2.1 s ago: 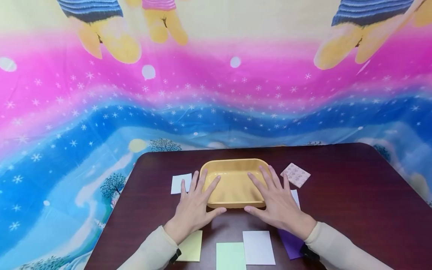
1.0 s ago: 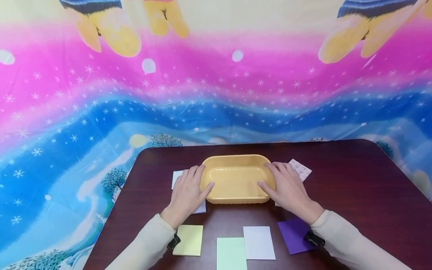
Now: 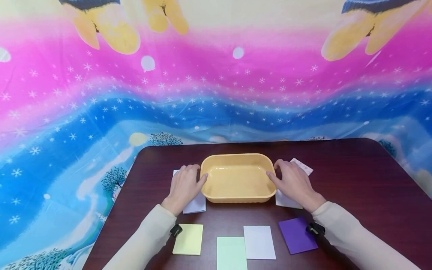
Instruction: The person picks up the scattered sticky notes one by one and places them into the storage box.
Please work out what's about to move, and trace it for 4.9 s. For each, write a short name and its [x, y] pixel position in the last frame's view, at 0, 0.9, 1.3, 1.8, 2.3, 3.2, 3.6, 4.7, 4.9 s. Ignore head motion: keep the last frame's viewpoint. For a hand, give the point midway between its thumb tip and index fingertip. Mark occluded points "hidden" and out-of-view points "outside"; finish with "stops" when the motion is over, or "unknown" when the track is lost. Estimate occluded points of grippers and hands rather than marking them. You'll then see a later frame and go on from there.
left hand: [205, 172] [202, 178] [202, 177] [203, 176] [204, 175] [204, 175] [203, 175] [211, 168] [213, 168]

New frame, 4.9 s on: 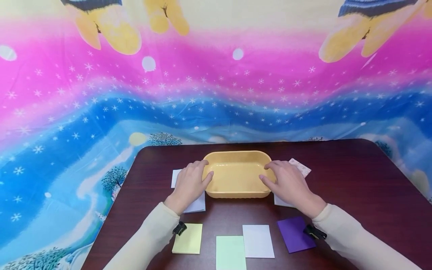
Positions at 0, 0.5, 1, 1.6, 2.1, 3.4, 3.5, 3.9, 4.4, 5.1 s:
left hand: [212, 168] [217, 172] [222, 177] [228, 183] [233, 187] [248, 191] [249, 190] [254, 191] [259, 192] [269, 195]
right hand: [265, 173] [259, 179] [257, 184] [256, 189] [257, 191] [272, 182] [273, 181] [278, 178] [284, 175] [287, 172]

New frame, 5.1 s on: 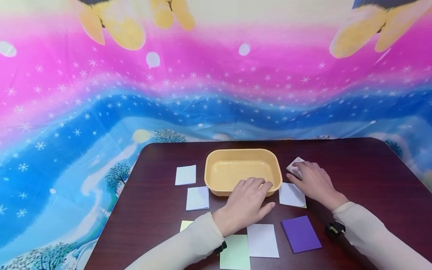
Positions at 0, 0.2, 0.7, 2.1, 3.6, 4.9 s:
pink patterned sticky note pad with green back: [302, 168] [302, 168] [302, 168] [300, 167] [300, 161] [297, 157]
left hand: [275, 195] [276, 195] [279, 197] [280, 201] [280, 194] [280, 185]
right hand: [293, 171] [294, 170] [299, 169] [302, 177] [307, 163] [305, 158]

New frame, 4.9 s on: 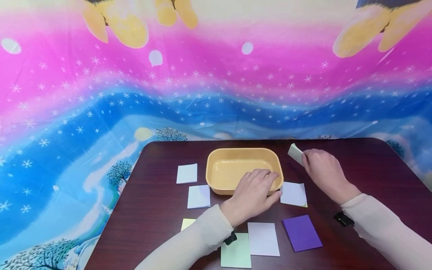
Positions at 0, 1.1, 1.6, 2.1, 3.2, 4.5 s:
pink patterned sticky note pad with green back: [299, 156] [289, 154] [283, 155] [276, 158] [265, 166] [260, 173]
left hand: [281, 184] [276, 178] [271, 177] [267, 175] [259, 175] [250, 171]
right hand: [307, 157] [299, 155] [292, 156] [284, 160] [271, 166] [266, 170]

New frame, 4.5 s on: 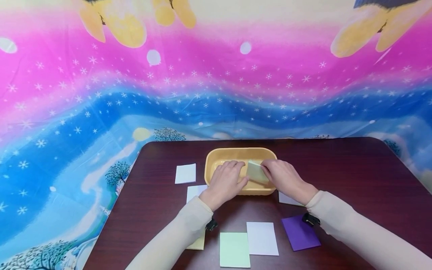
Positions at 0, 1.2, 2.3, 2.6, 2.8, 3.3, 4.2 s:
right hand: [265, 170] [261, 172] [257, 171] [257, 172] [257, 171] [256, 171] [252, 170]

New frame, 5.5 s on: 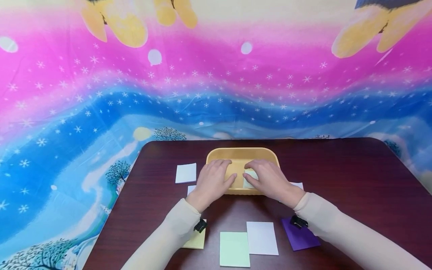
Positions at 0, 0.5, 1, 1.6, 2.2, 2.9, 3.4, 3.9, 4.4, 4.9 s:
left hand: [235, 169] [231, 167] [228, 168] [223, 168] [216, 167] [207, 167] [202, 168] [197, 173] [195, 177] [193, 178]
right hand: [247, 172] [244, 174] [237, 175] [231, 176] [227, 177] [224, 177] [220, 177] [217, 178] [214, 179] [209, 179]

